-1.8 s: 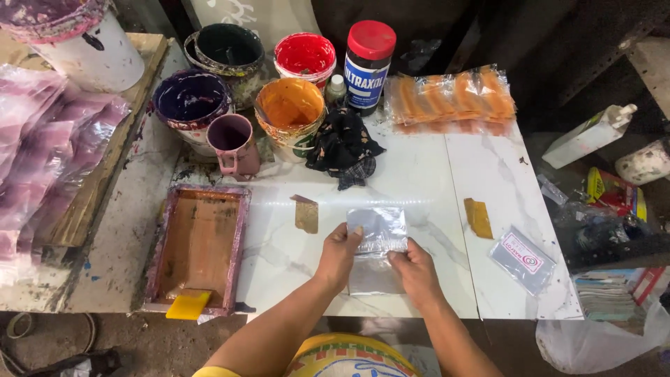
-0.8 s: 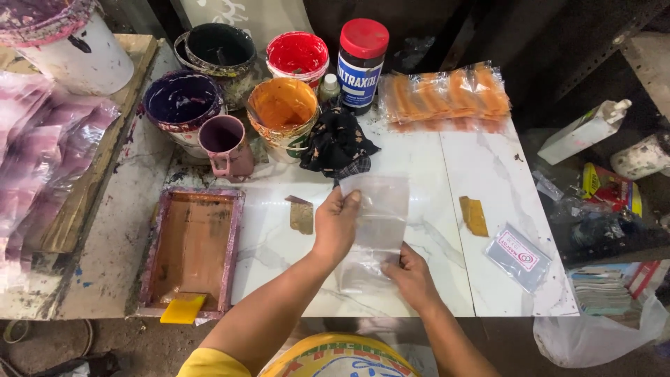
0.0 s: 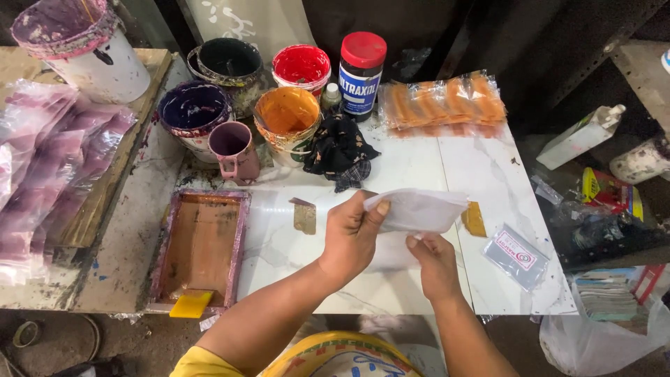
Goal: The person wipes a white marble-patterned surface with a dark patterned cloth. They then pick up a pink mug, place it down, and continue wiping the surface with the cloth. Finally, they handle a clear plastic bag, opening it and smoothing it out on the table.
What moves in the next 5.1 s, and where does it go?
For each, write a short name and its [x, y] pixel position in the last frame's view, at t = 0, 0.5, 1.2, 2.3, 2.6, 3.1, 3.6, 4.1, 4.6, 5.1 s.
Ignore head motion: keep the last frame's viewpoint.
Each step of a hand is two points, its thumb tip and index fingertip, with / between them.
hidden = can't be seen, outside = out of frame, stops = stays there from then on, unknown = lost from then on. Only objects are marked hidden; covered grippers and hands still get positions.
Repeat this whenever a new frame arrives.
stack of clear plastic bag strips: [408, 223] [386, 222] [400, 221] [396, 238] [429, 221] [432, 195] [443, 196] [470, 179] [490, 225] [501, 236]
small plastic packet with pink label: [516, 257] [516, 257] [516, 257] [516, 257] [516, 257] [503, 260] [501, 272] [529, 265] hidden hidden
left hand: [382, 203]/[383, 215] [356, 191]/[360, 198] [375, 186]/[383, 177] [365, 174]/[368, 180] [411, 171]/[400, 183] [415, 165]/[418, 173] [430, 163]/[433, 169] [471, 143]/[464, 155] [466, 162]/[466, 172] [476, 176]/[470, 185]
right hand: [409, 239]/[406, 233] [402, 266]/[400, 261] [505, 213]/[499, 194] [432, 279]/[446, 297] [499, 266]/[500, 260] [487, 262]/[479, 239] [496, 277]/[484, 252] [465, 249]/[462, 231] [520, 279]/[536, 298] [535, 277]/[536, 276]

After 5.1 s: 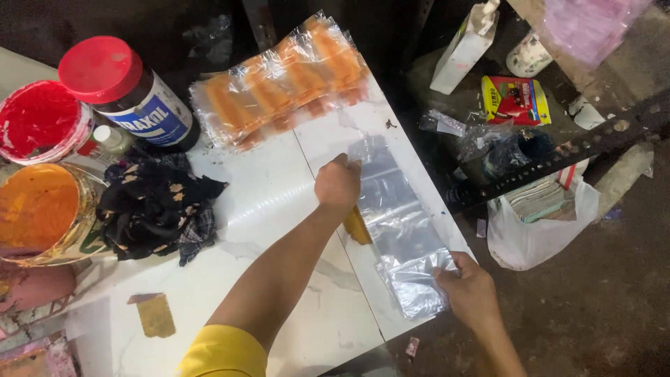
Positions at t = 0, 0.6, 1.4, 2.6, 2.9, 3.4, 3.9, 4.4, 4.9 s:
stack of clear plastic bag strips: [398, 225] [398, 228] [413, 212] [400, 224] stops
left hand: [351, 163]/[348, 178] [290, 279]/[274, 253] [214, 281]/[175, 257] [210, 267]/[184, 243] [204, 264]/[183, 249] [211, 317]/[188, 292] outside/[242, 352] [257, 357]/[226, 321] [258, 353]/[237, 309]
right hand: [438, 269]/[443, 258] [445, 276]/[455, 255] [462, 250]/[477, 235] [198, 232]/[185, 210] [191, 240]/[181, 214] outside/[212, 337] [400, 269]/[413, 243] [444, 252]/[451, 250] [451, 247]/[463, 219]

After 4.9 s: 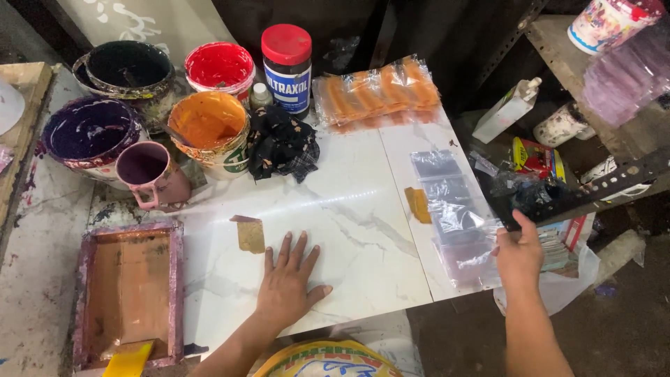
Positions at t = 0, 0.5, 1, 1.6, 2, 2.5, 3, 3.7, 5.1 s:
clear plastic bag strip: [459, 205] [365, 217] [348, 246] [326, 238] [332, 235] [334, 231] [336, 241] [330, 241] [323, 246]
left hand: [329, 286]/[316, 248] [392, 236]/[406, 254] [307, 266]/[308, 276] [262, 260]/[266, 255] [264, 254]/[266, 261] [260, 251]/[266, 257] [258, 254]/[264, 259] [252, 244]/[222, 235] [372, 248]/[367, 238]
right hand: [503, 230]/[514, 213] [411, 269]/[416, 241] [401, 244]/[407, 225] [386, 224]/[391, 214] [398, 219]/[398, 221] [404, 216]/[403, 223] [404, 214]/[403, 229] [395, 219]/[400, 228] [388, 234]/[392, 222]

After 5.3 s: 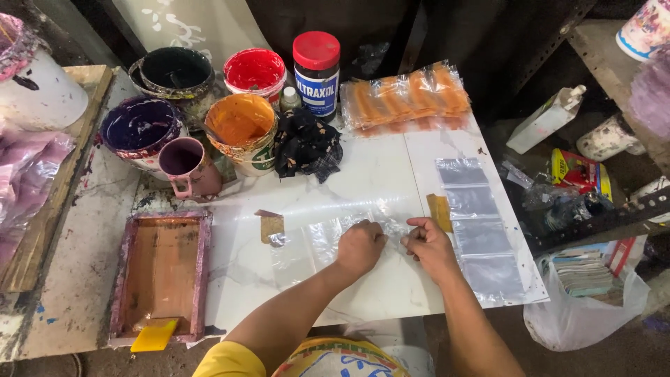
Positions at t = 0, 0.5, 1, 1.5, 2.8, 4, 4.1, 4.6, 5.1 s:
clear plastic bag strip: [345, 239] [345, 237] [336, 219] [336, 222] [316, 239] [297, 243] [275, 248] [187, 250] [344, 214]
left hand: [379, 239]/[379, 238] [379, 237]/[377, 235] [364, 214]/[368, 217] [299, 211]/[306, 216] [370, 296]/[372, 274] [366, 288]/[359, 249] [367, 284]/[356, 246] [367, 280]/[342, 241] [349, 267]/[322, 228]
right hand: [404, 241]/[408, 225] [412, 228]/[407, 227] [412, 233]/[411, 225] [383, 232]/[393, 211] [336, 222]/[333, 225] [311, 249]/[301, 228] [289, 261]/[275, 239] [221, 299]/[195, 283] [407, 209]/[399, 184]

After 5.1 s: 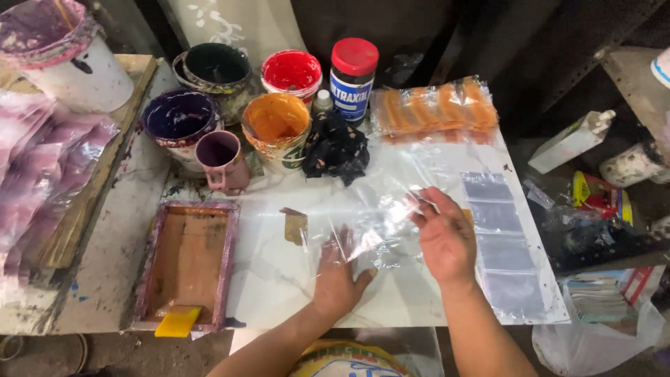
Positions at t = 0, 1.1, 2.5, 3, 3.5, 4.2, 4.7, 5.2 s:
clear plastic bag strip: [377, 218] [391, 222] [431, 220] [473, 230] [516, 238] [506, 245] hidden hidden
left hand: [372, 271]/[348, 230] [324, 227]/[313, 214] [386, 215]/[383, 212] [436, 188]/[428, 189] [496, 176]/[495, 165] [366, 220]/[362, 200] [307, 250]/[286, 234] [302, 252]/[295, 243]
right hand: [442, 218]/[435, 193] [471, 247]/[471, 229] [503, 212]/[508, 194] [529, 270]/[533, 249] [527, 322]/[535, 298] [497, 327]/[519, 314] [432, 240]/[448, 234] [438, 240]/[447, 240]

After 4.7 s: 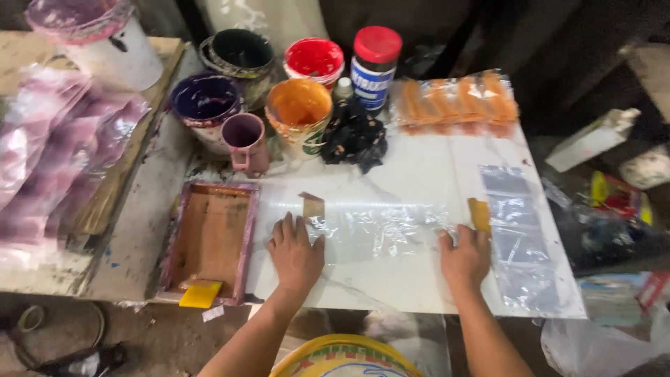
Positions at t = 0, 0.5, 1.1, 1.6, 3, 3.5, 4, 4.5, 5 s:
left hand: [320, 237]/[301, 220] [316, 239]/[309, 230] [318, 238]/[307, 228] [312, 233]/[309, 235] [308, 218]/[309, 221] [306, 238]/[308, 240] [310, 218]/[303, 217] [308, 222]/[308, 221] [304, 221]/[305, 216]
right hand: [443, 234]/[459, 229] [450, 234]/[458, 234] [452, 240]/[460, 231] [457, 238]/[464, 229] [450, 215]/[450, 225] [449, 237]/[455, 227] [435, 215]/[446, 218] [442, 224]/[442, 227] [445, 230]/[443, 230]

